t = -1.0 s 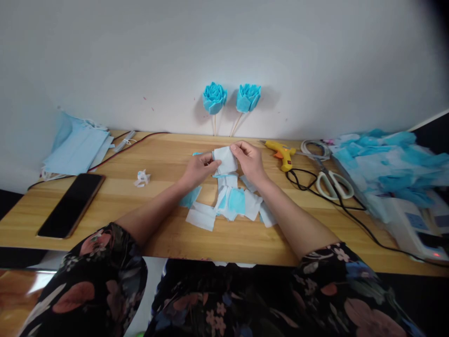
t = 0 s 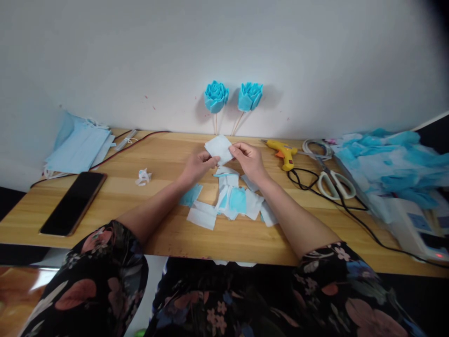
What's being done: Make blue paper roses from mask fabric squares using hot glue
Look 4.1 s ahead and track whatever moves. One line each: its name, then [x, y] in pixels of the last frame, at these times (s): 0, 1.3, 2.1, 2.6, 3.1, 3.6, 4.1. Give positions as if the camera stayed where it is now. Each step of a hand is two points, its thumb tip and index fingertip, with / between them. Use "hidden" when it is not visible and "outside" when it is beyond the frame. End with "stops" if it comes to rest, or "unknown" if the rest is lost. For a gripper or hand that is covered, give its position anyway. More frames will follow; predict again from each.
white and blue mask fabric square: [220, 150] [227, 160] [226, 161] [229, 162] [224, 164] [214, 151] [223, 151]
left hand: [221, 157]/[214, 165] [223, 157]/[215, 168] [221, 152]/[213, 167] [222, 155]/[217, 171] [220, 150]/[219, 156] [214, 148]/[210, 151] [222, 155]/[216, 149]
right hand: [229, 147]/[229, 155] [232, 146]/[231, 154] [236, 142]/[227, 150] [233, 144]/[233, 154] [228, 148]/[227, 156] [228, 149]/[221, 145] [228, 148]/[230, 149]

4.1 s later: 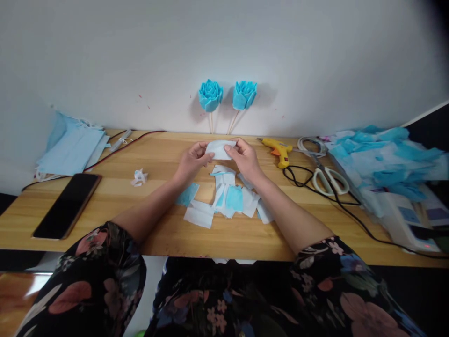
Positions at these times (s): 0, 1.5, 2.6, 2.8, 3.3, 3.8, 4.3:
white and blue mask fabric square: [220, 150] [210, 146] [214, 148] [215, 147] [213, 147] [216, 149] [219, 143]
left hand: [218, 153]/[212, 148] [210, 149]/[206, 138] [212, 151]/[210, 139] [210, 145]/[209, 136] [213, 152]/[205, 133] [214, 156]/[209, 135] [217, 151]/[217, 146]
right hand: [224, 146]/[226, 147] [226, 151]/[221, 142] [222, 152]/[227, 155] [223, 151]/[228, 154] [222, 151]/[226, 154] [217, 155]/[218, 138] [218, 152]/[223, 133]

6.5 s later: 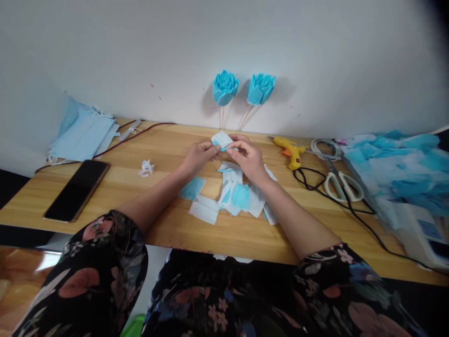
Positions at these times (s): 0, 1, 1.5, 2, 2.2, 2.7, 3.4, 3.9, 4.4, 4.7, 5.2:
white and blue mask fabric square: [222, 140] [225, 141] [226, 143] [230, 157] [229, 158] [225, 157] [228, 159] [224, 159] [224, 157] [223, 159] [222, 151]
left hand: [222, 146]/[220, 154] [225, 147]/[217, 151] [225, 145]/[220, 154] [233, 155]/[222, 164] [233, 154]/[222, 163] [227, 147]/[219, 159] [230, 152]/[223, 162] [224, 150]/[220, 158] [226, 149]/[222, 157] [224, 148]/[221, 155] [222, 144]/[219, 152]
right hand: [227, 150]/[226, 150] [226, 149]/[224, 140] [226, 149]/[225, 145] [226, 150]/[230, 151] [228, 147]/[232, 148] [231, 149]/[228, 149] [230, 147]/[230, 148] [230, 150]/[227, 150] [233, 151]/[226, 152] [232, 152]/[225, 153] [231, 143]/[227, 137]

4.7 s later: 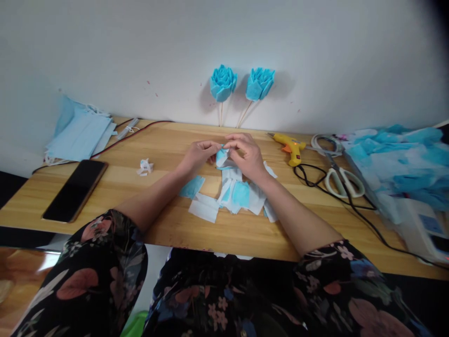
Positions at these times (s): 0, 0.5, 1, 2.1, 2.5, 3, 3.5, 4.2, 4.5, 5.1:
white and blue mask fabric square: [222, 156] [221, 149] [222, 151] [226, 145] stops
right hand: [231, 150]/[224, 150] [230, 140]/[226, 134] [225, 149]/[222, 137] [230, 140]/[226, 133] [232, 138]/[229, 132] [231, 140]/[228, 134] [239, 134]/[229, 133] [237, 135]/[230, 132] [228, 142]/[227, 133] [229, 143]/[228, 133]

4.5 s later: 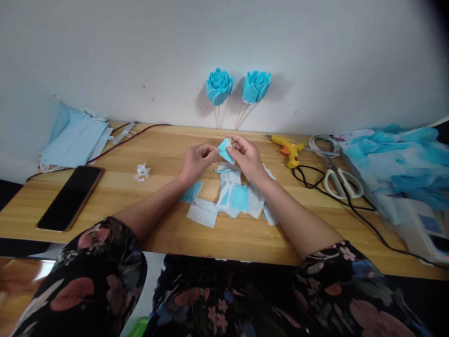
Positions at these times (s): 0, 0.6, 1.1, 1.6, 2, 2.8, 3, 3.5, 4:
yellow hot glue gun: [288, 146] [288, 146] [288, 146] [288, 146] [288, 146] [293, 134] [337, 99] [273, 146] [264, 153]
left hand: [221, 149]/[216, 159] [225, 149]/[220, 154] [222, 147]/[218, 155] [220, 146]/[216, 154] [218, 145]/[214, 152] [215, 143]/[209, 152] [213, 141]/[208, 151] [215, 146]/[210, 156] [217, 148]/[213, 158]
right hand: [225, 146]/[224, 137] [227, 147]/[225, 136] [226, 147]/[224, 137] [229, 144]/[226, 135] [317, 119]/[308, 114] [298, 146]/[296, 141] [317, 128]/[321, 121] [271, 152]/[258, 164] [265, 158]/[254, 173]

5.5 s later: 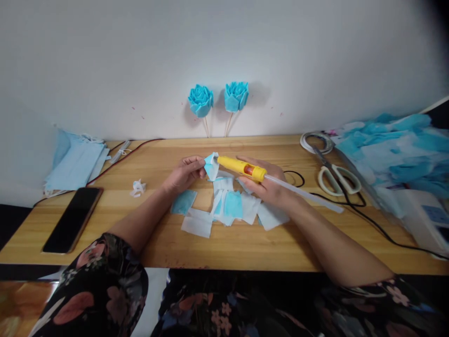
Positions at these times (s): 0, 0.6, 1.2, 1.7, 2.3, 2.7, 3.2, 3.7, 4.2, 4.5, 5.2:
yellow hot glue gun: [241, 168] [246, 164] [248, 163] [243, 167] [240, 169] [239, 170] [239, 169] [241, 168] [241, 169] [243, 167] [249, 160]
right hand: [239, 177]/[233, 162] [242, 172]/[238, 175] [244, 172]/[242, 179] [240, 177]/[243, 183] [238, 179]/[238, 183] [237, 179]/[235, 180] [237, 178]/[235, 176] [238, 177]/[234, 172] [238, 178]/[232, 171] [239, 176]/[235, 174] [247, 169]/[248, 182]

